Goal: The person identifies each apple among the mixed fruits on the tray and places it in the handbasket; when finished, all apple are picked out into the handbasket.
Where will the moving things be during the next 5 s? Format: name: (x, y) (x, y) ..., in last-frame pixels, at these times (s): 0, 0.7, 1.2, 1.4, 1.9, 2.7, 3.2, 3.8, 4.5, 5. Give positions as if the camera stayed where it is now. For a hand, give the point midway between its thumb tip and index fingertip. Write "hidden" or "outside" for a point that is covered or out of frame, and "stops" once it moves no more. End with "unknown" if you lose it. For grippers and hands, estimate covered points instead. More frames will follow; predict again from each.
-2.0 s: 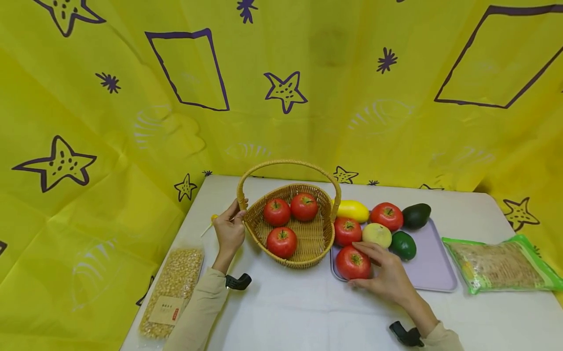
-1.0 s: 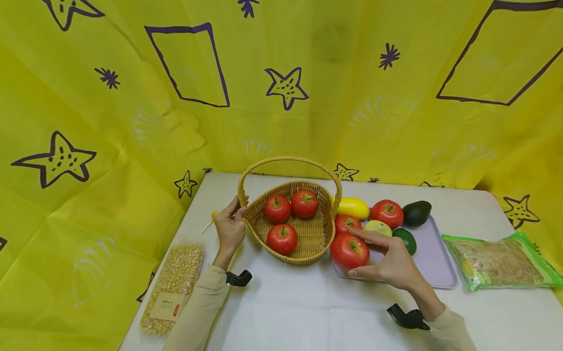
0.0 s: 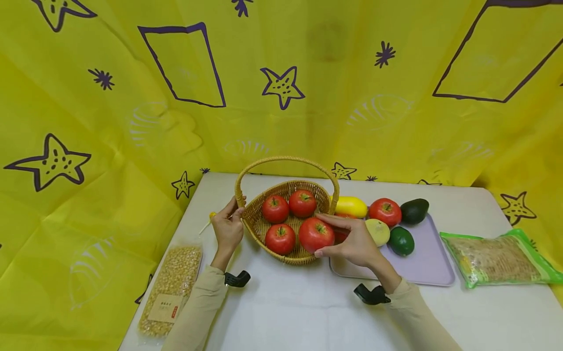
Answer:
right hand: (320, 234) (311, 234) (310, 233) (310, 233) (308, 234) (308, 234) (310, 234) (350, 221) (390, 203) (390, 209)

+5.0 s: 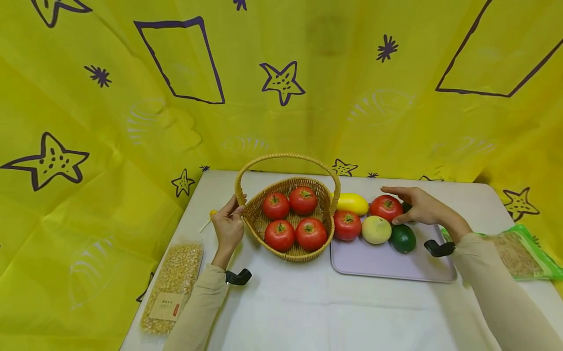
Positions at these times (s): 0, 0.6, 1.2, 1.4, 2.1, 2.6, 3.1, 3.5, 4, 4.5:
red apple: (385, 209) (385, 208) (389, 209) (391, 205) (381, 198) (360, 207) (326, 215) (303, 217) (277, 213) (265, 210)
right hand: (391, 207) (389, 209) (392, 208) (394, 204) (389, 196) (367, 206) (332, 213) (308, 214) (281, 212) (268, 208)

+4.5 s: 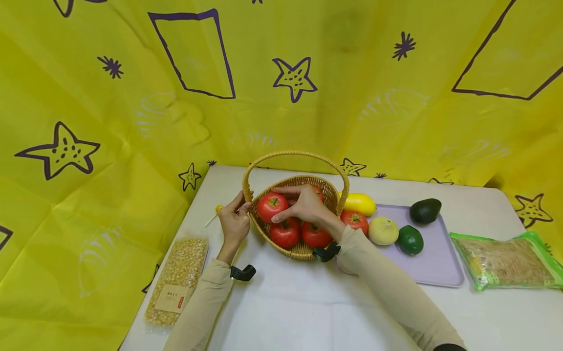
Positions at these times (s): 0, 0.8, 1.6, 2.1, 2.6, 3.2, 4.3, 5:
right hand: (276, 205) (268, 205) (268, 209) (272, 208) (299, 215) (357, 219) (355, 224) (355, 232)

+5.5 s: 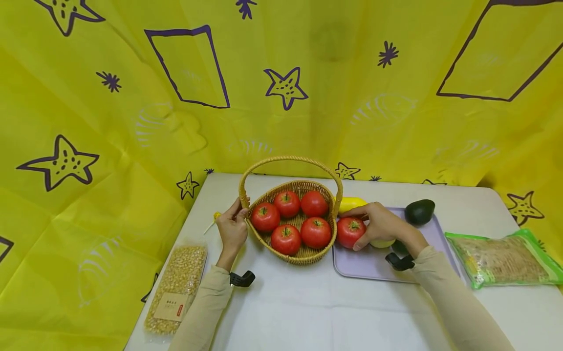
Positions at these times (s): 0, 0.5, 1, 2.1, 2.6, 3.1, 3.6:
red apple: (351, 232) (356, 223) (348, 217) (310, 221) (300, 215) (296, 209) (294, 210)
right hand: (351, 234) (361, 223) (355, 216) (313, 221) (301, 214) (296, 208) (294, 208)

